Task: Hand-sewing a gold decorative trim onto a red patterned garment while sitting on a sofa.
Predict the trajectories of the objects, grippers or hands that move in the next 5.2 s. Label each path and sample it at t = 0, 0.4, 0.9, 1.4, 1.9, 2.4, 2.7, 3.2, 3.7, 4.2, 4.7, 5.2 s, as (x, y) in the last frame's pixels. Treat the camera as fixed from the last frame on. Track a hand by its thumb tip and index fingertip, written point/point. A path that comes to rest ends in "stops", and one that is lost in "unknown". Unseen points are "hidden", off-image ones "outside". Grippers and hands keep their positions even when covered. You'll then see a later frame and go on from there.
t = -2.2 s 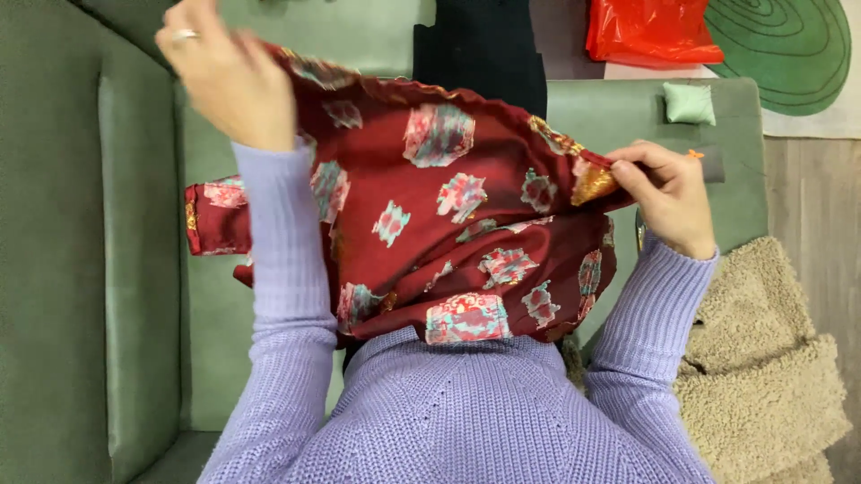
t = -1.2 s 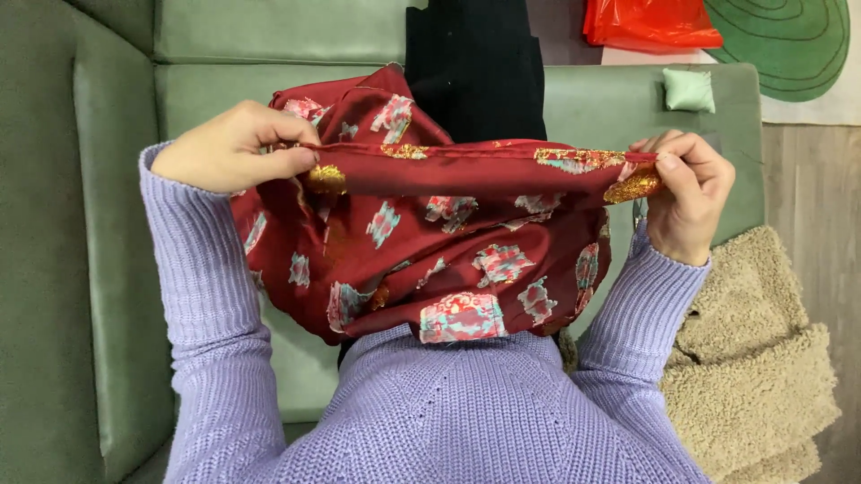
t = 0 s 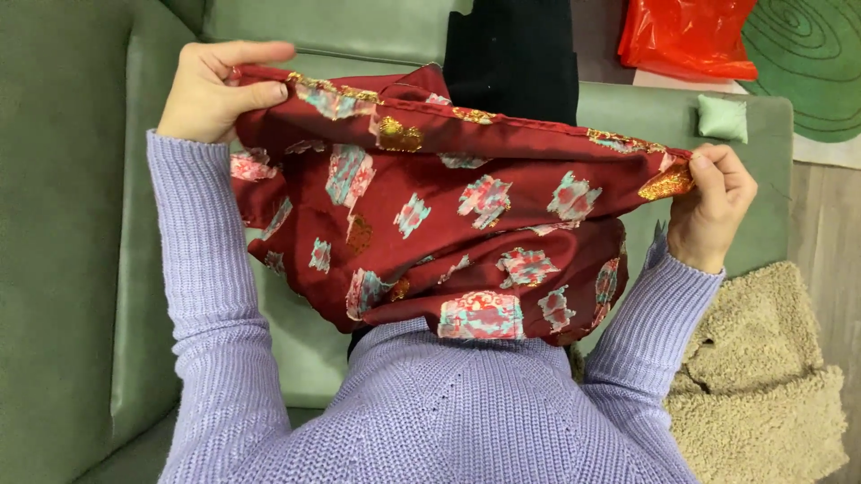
red patterned satin garment: (437, 215) (438, 210) (440, 212) (444, 222) (436, 216) (410, 195) (439, 240) (434, 251) (464, 253) (452, 231) (456, 225) (453, 224)
left hand: (290, 94)/(289, 51) (265, 56)/(233, 8) (321, 75)/(205, 21) (397, 125)/(276, 66) (233, 72)/(117, 58) (572, 173)/(613, 131) (547, 186)/(592, 123) (537, 211)/(570, 160) (557, 204)/(567, 171) (506, 145)/(513, 124) (424, 112)/(421, 96) (410, 114)/(404, 103)
right hand: (695, 155)/(692, 165) (694, 156)/(689, 166) (696, 162)/(692, 172) (695, 167)/(691, 177) (677, 165)/(674, 175) (666, 169)/(660, 183) (647, 171)/(645, 185) (652, 194)/(649, 204) (642, 207)/(643, 212) (680, 189)/(634, 162) (681, 182)/(646, 160) (640, 194)/(671, 169)

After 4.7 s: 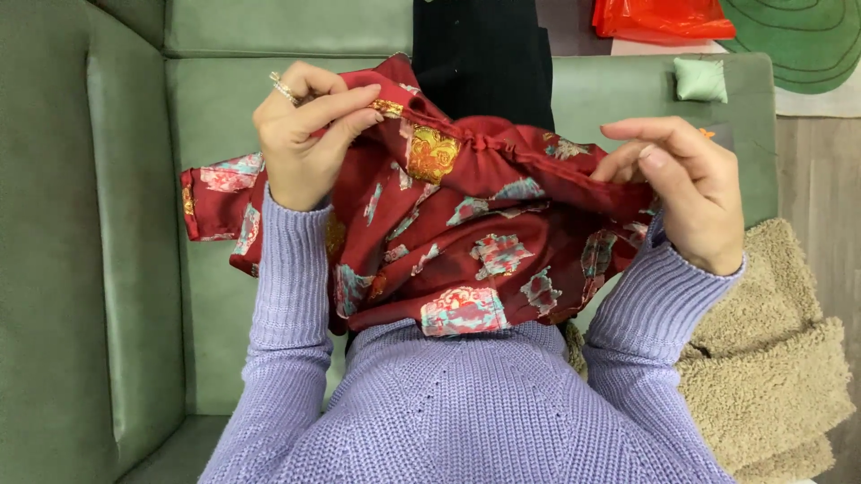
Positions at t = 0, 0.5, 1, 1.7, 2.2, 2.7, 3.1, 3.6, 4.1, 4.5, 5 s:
red patterned satin garment: (424, 215) (422, 215) (420, 213) (420, 216) (423, 212) (433, 198) (423, 181) (417, 209) (404, 172) (388, 193) (234, 225)
left hand: (378, 102)/(372, 86) (365, 106)/(356, 95) (337, 102)/(329, 95) (401, 131)/(390, 121) (404, 136)/(393, 105) (285, 80)/(317, 58) (257, 42)/(262, 35) (368, 93)/(365, 84) (320, 219)/(278, 159) (305, 224)/(272, 208) (182, 126)/(215, 128)
right hand: (645, 147)/(610, 128) (609, 164)/(638, 134) (661, 146)/(691, 140) (568, 136)/(547, 128) (523, 150)/(532, 136) (602, 53)/(608, 48) (630, 28)/(628, 28) (469, 131)/outside (688, 47)/outside (472, 263)/(450, 220) (325, 261)/(338, 201)

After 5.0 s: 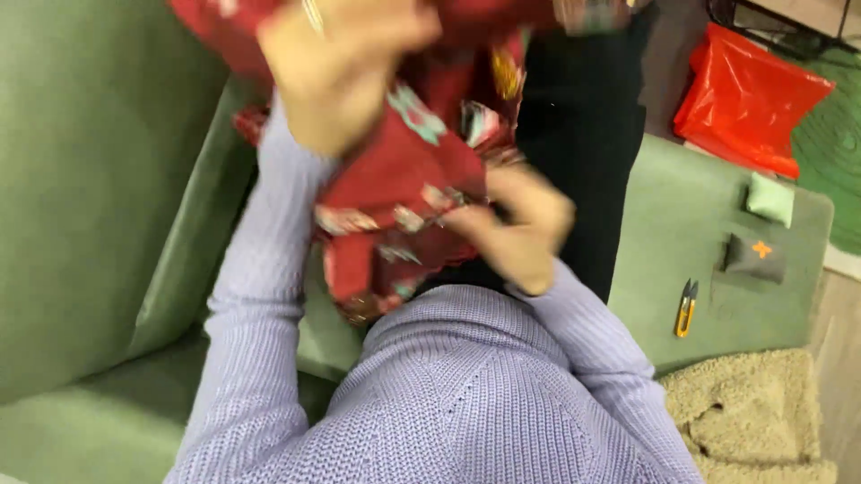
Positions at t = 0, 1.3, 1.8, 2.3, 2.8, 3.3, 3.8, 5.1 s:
red patterned satin garment: (404, 155) (466, 256) (463, 225) (436, 195) (441, 176) (439, 171) (437, 172) (448, 175)
right hand: (450, 218)/(483, 171) (747, 265)/(748, 260) (639, 150)/(655, 151) (665, 161)/(668, 156) (650, 138)/(659, 133) (658, 138)/(655, 141) (663, 135)/(657, 139) (654, 128)/(667, 133)

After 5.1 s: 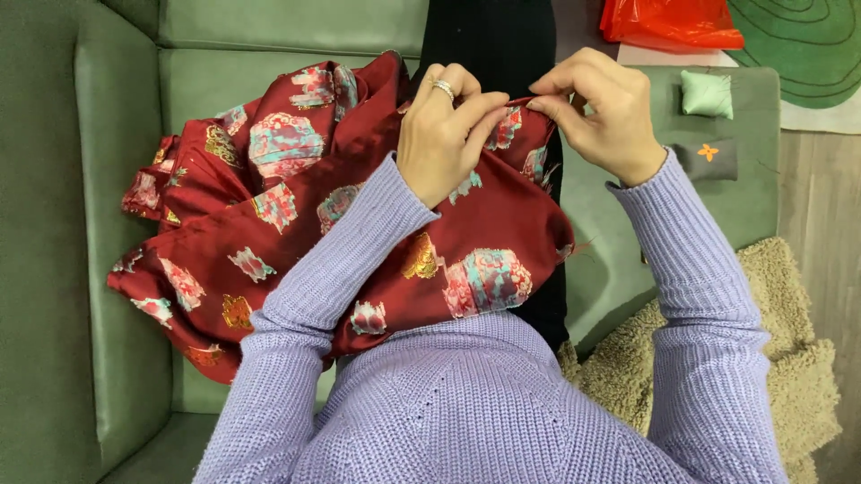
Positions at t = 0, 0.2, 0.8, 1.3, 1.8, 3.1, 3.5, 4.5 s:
red patterned satin garment: (323, 215) (322, 215) (318, 218) (311, 219) (309, 221) (333, 200) (331, 199) (316, 204)
left hand: (502, 99)/(499, 93) (491, 106)/(495, 96) (486, 103)/(486, 94) (483, 98)/(506, 100) (484, 107)/(508, 102) (467, 100)/(530, 100) (465, 101)/(530, 103) (495, 125)/(522, 106)
right hand: (528, 90)/(541, 93) (534, 88)/(535, 93) (540, 89)/(536, 92) (544, 97)/(534, 95) (546, 101)/(534, 96) (765, 36)/(771, 39) (736, 69)/(743, 67) outside

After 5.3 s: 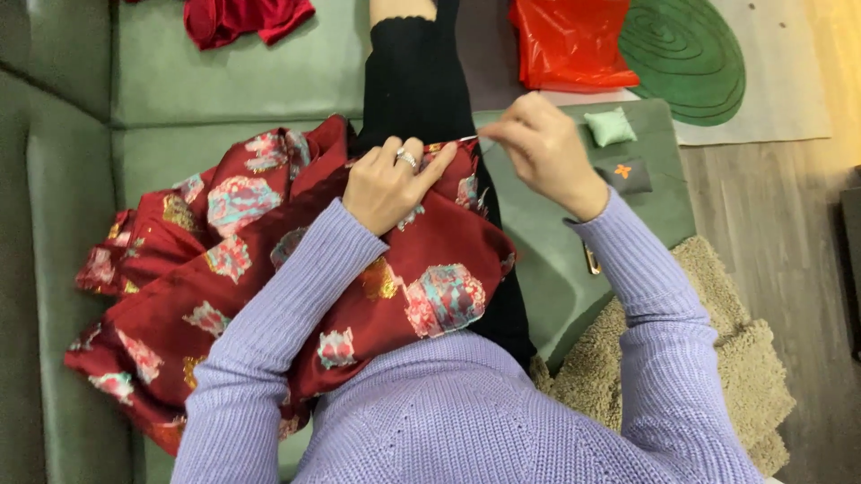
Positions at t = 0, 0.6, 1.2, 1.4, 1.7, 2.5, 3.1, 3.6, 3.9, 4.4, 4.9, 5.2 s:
red patterned satin garment: (280, 249) (275, 255) (276, 258) (276, 258) (274, 258) (300, 273) (304, 272) (298, 273) (295, 275) (290, 266) (286, 264) (285, 270)
left hand: (403, 144)/(456, 140) (406, 144)/(454, 139) (411, 145)/(454, 139) (410, 145)/(454, 139) (415, 159)/(428, 154) (454, 157)/(443, 161) (479, 178)/(476, 183) (451, 171)/(451, 180) (448, 170)/(449, 175) (406, 159)/(421, 143) (406, 160)/(413, 146) (425, 161)/(419, 140)
right hand: (498, 124)/(486, 130) (506, 129)/(483, 135) (501, 130)/(479, 137) (501, 132)/(477, 136) (501, 131)/(475, 141) (496, 139)/(470, 144) (495, 158)/(506, 159) (495, 161)/(520, 168) (484, 165)/(508, 171) (467, 142)/(483, 147) (467, 138)/(483, 141) (477, 131)/(493, 135)

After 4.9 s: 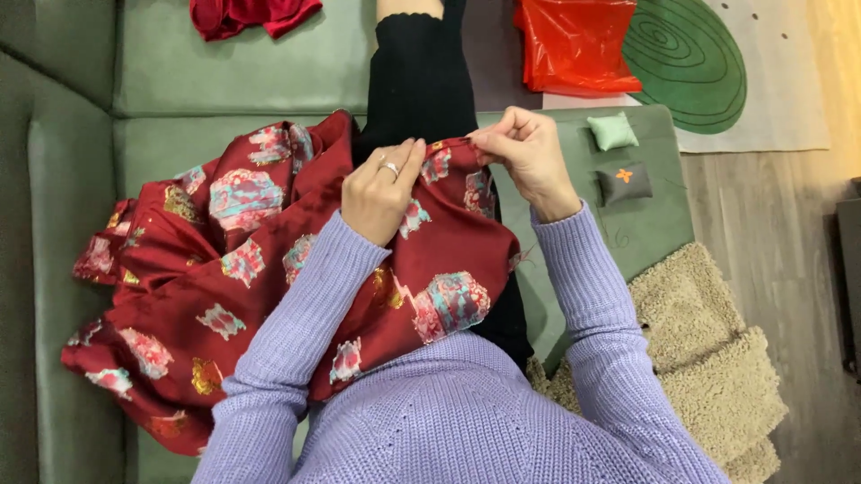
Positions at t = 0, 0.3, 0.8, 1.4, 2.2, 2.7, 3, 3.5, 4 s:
left hand: (412, 157)/(420, 144) (432, 159)/(427, 138) (411, 140)/(430, 136) (421, 132)/(438, 133) (439, 134)/(425, 131) (446, 148)/(436, 157) (464, 161)/(452, 165) (461, 170)/(448, 173) (434, 160)/(432, 144)
right hand: (474, 138)/(489, 141) (484, 131)/(499, 135) (484, 128)/(508, 135) (482, 126)/(503, 136) (481, 129)/(499, 140) (485, 139)/(504, 151) (475, 153)/(490, 161) (479, 161)/(500, 166) (483, 143)/(499, 147)

